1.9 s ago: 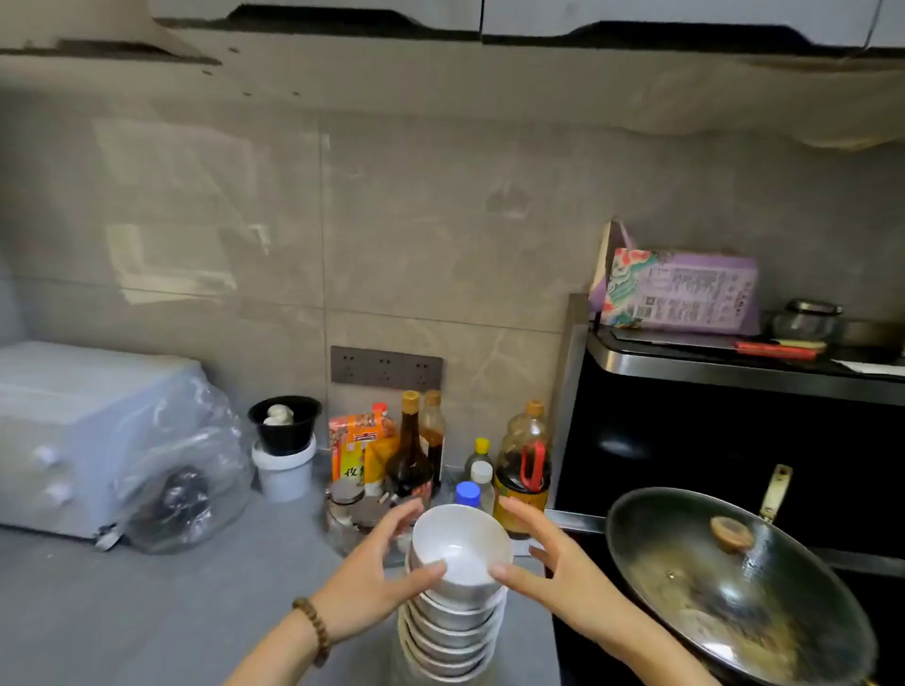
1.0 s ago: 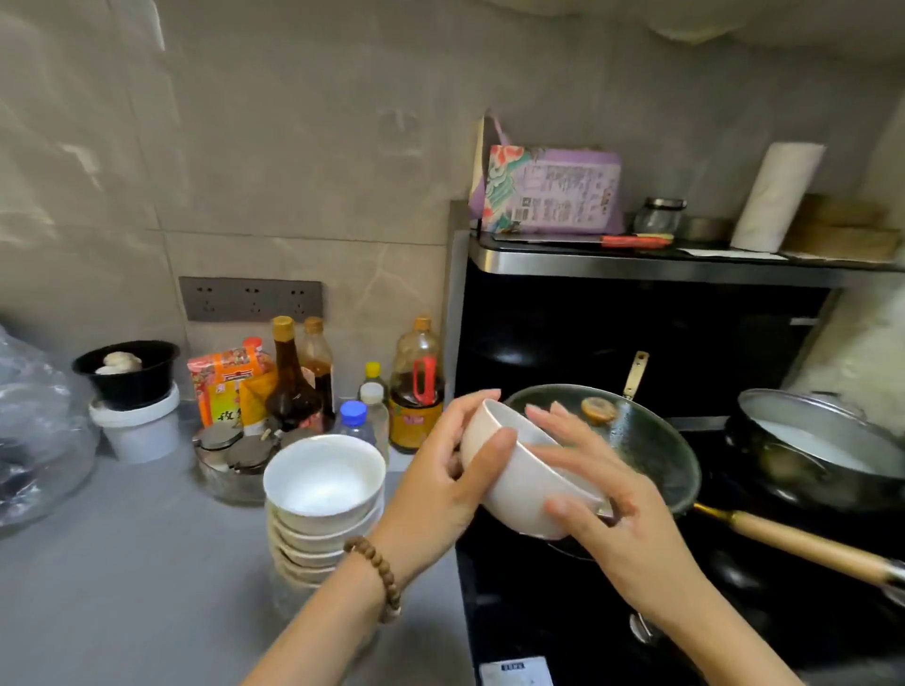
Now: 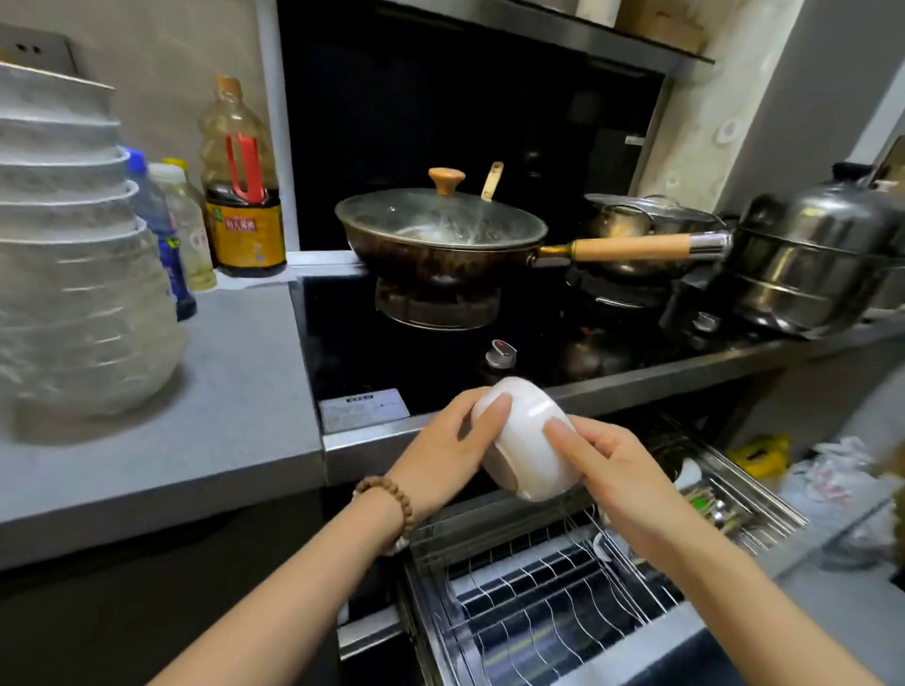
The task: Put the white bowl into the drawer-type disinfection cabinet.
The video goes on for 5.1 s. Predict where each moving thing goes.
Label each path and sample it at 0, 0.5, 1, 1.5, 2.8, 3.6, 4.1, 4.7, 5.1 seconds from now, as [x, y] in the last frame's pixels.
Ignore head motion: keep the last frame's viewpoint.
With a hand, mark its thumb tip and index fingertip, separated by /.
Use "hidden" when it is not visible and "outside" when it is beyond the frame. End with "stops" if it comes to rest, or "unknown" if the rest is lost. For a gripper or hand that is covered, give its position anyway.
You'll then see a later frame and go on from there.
plain white bowl: [526, 438] [616, 538] [575, 520] stops
white floral bowl: [50, 96] [50, 96] [50, 96] [50, 96] [50, 96] [50, 96] outside [103, 11] [515, 338]
left hand: [512, 395]/[519, 394] [582, 536]/[562, 498] [550, 562]/[531, 520] [547, 573]/[528, 536] [515, 423]/[505, 347] outside outside outside [515, 287]/[483, 297]
right hand: [548, 417]/[510, 428] [625, 507]/[608, 514] [578, 490]/[575, 498] [573, 497]/[573, 503] [538, 426]/[530, 348] [51, 100]/[98, 49] [20, 64]/[16, 40] outside [526, 336]/[520, 353]

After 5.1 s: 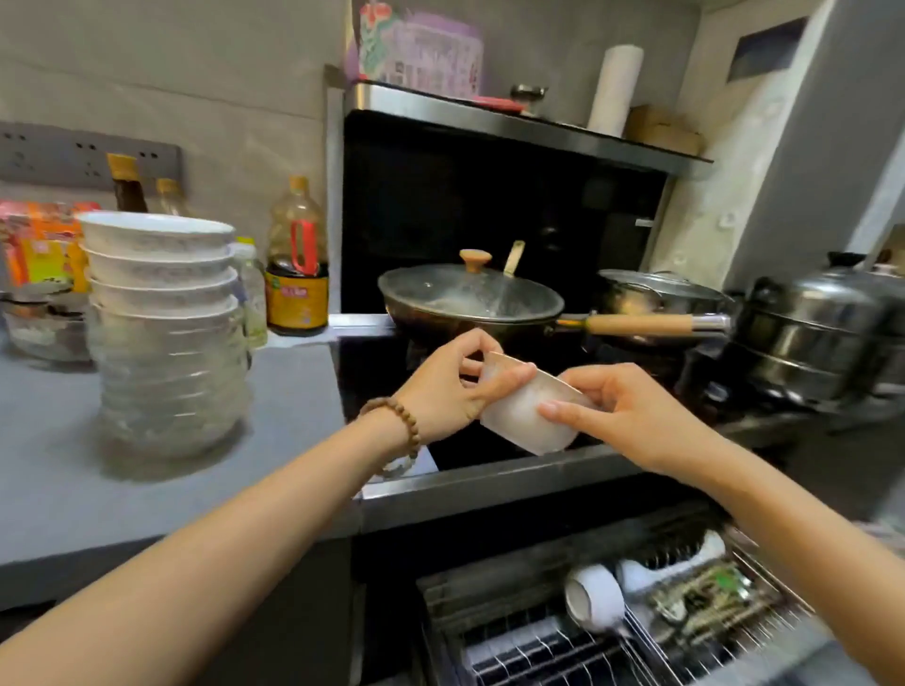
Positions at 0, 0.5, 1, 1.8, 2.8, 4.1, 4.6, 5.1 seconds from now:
white floral bowl: [533, 405] [601, 582] [569, 591] [570, 596] stops
left hand: [533, 365]/[506, 370] [564, 549]/[553, 529] [555, 603]/[533, 567] [584, 618]/[554, 567] [582, 618]/[558, 565] [460, 436]/[451, 359] [133, 242]/[107, 170] [137, 229]/[132, 209]
right hand: [542, 405]/[537, 418] [614, 566]/[598, 558] [573, 565]/[564, 568] [568, 572]/[567, 583] [581, 603]/[565, 561] [484, 451]/[488, 386] [228, 280]/[249, 221] [171, 229]/[180, 222]

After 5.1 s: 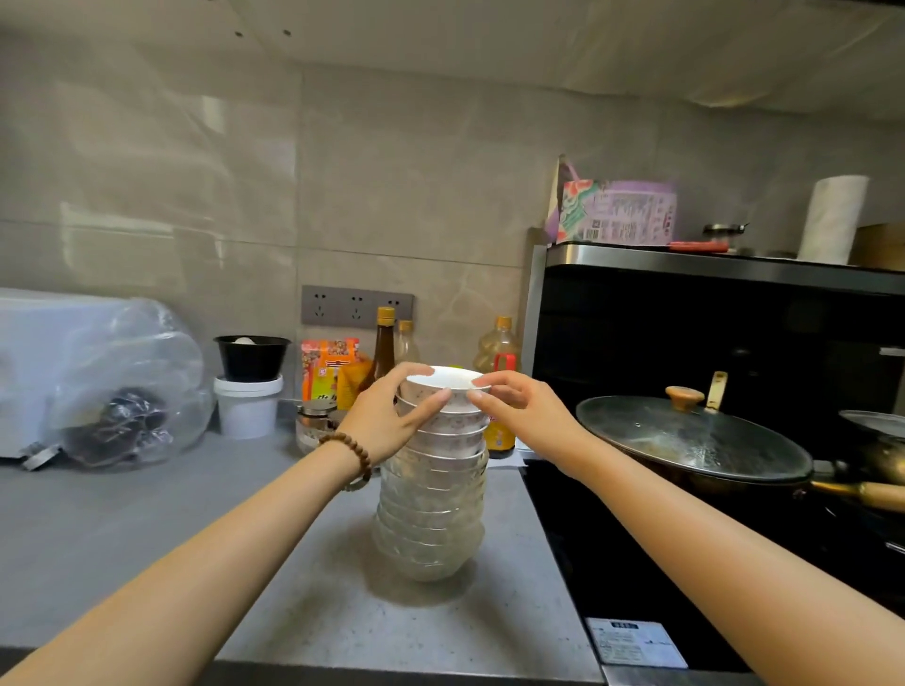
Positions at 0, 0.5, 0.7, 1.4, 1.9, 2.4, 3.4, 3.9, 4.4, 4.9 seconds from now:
white floral bowl: [444, 390] [453, 360] [520, 376] outside outside outside outside outside outside outside
left hand: [447, 392]/[435, 372] [459, 360]/[434, 357] [524, 358]/[497, 355] outside outside outside outside outside outside [761, 632]/[726, 537]
right hand: [466, 391]/[468, 382] [479, 363]/[484, 358] [533, 370]/[528, 366] outside outside outside outside outside outside [781, 646]/[752, 548]

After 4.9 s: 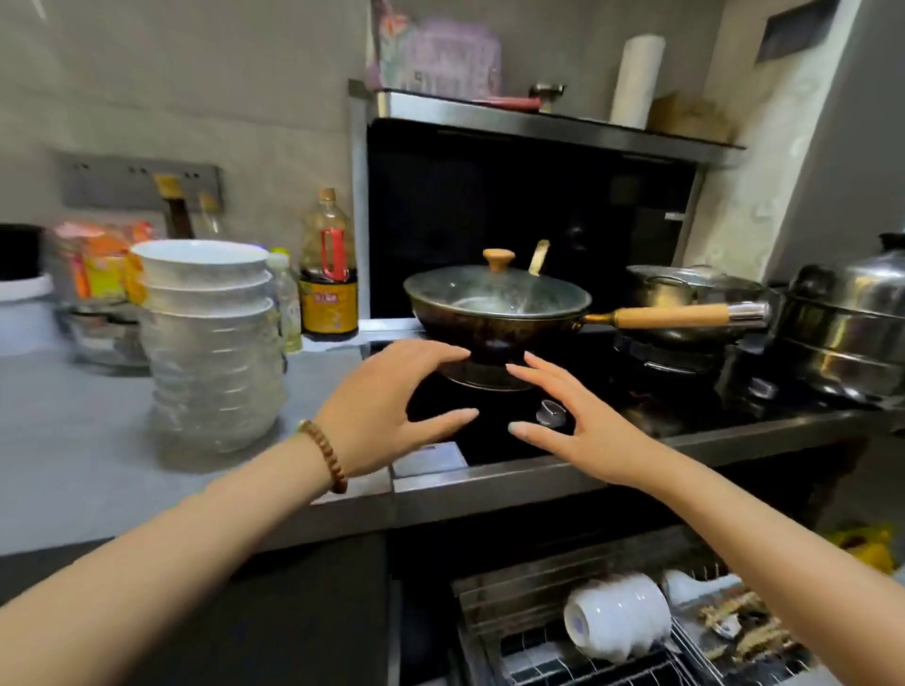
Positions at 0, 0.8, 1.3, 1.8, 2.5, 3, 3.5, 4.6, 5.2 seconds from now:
white floral bowl: [201, 263] [238, 279] [235, 278] [337, 241] [618, 517] [587, 601] [568, 620] [576, 626] [590, 629]
left hand: [476, 411]/[472, 349] [192, 270]/[184, 233] [198, 272]/[180, 242] [301, 202]/[289, 180] [648, 544]/[604, 470] [613, 631]/[577, 557] [595, 653]/[562, 581] [583, 649]/[547, 585] [580, 547]/[569, 486]
right hand: [512, 426]/[504, 360] [229, 273]/[235, 242] [232, 276]/[235, 259] [332, 222]/[330, 231] [631, 494]/[606, 502] [611, 565]/[595, 586] [598, 589]/[594, 587] [595, 611]/[587, 597] [589, 519]/[574, 479]

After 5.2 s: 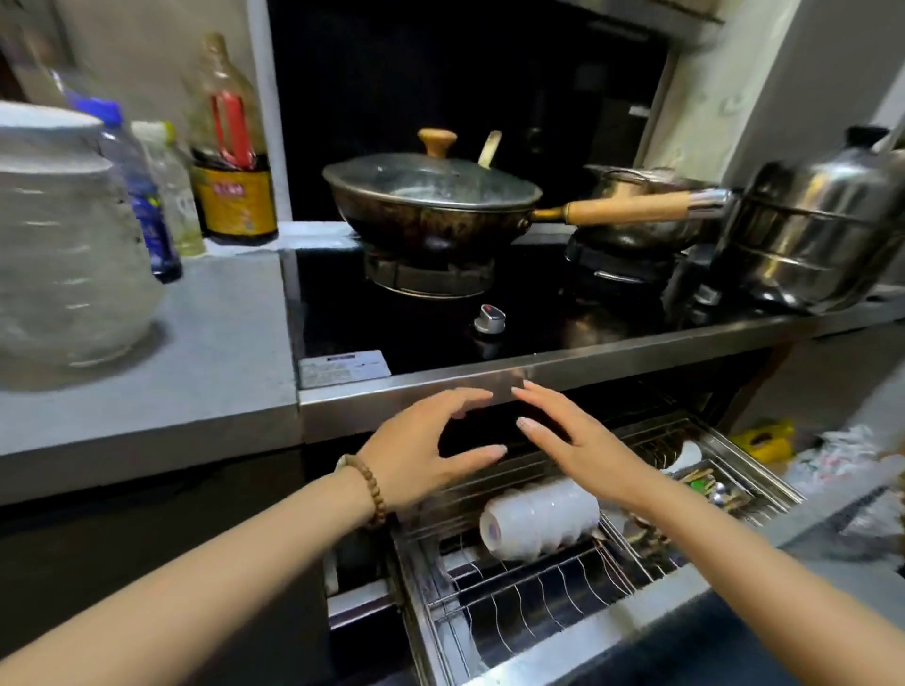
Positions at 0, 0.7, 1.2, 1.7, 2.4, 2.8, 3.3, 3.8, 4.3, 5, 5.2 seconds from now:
white floral bowl: [45, 136] [45, 136] [33, 154] [13, 51] [528, 333] [547, 472] [498, 525] [482, 523] [488, 526] stops
left hand: [505, 452]/[499, 390] outside outside outside [523, 271]/[500, 288] [570, 498]/[538, 432] [521, 560]/[493, 493] [504, 552]/[475, 494] [507, 554]/[488, 493] [514, 559]/[488, 500] [513, 558]/[488, 504]
right hand: [520, 424]/[508, 385] [95, 176]/[146, 132] [28, 143]/[47, 141] [28, 7]/[52, 39] [555, 309]/[514, 333] [571, 451]/[533, 456] [515, 503]/[498, 514] [522, 496]/[519, 494] [516, 507]/[509, 504] [513, 512]/[506, 506] [512, 516]/[507, 507]

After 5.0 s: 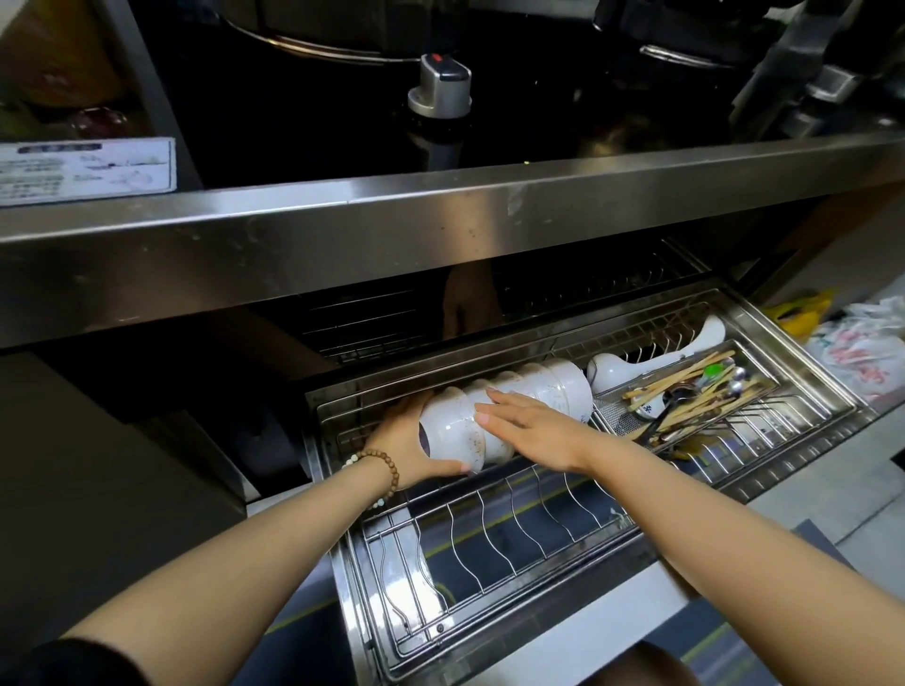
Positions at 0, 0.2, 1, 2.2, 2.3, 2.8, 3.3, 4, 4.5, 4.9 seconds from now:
white floral bowl: [452, 431] [452, 432] outside stops
white floral bowl: hidden hidden hidden hidden hidden hidden [360, 470] [421, 439] [414, 453] [418, 451]
left hand: [475, 468]/[449, 392] [474, 468]/[447, 397] [154, 319]/outside unknown
right hand: [478, 414]/[471, 400] [474, 420]/[471, 402] [294, 226]/[327, 118] unknown

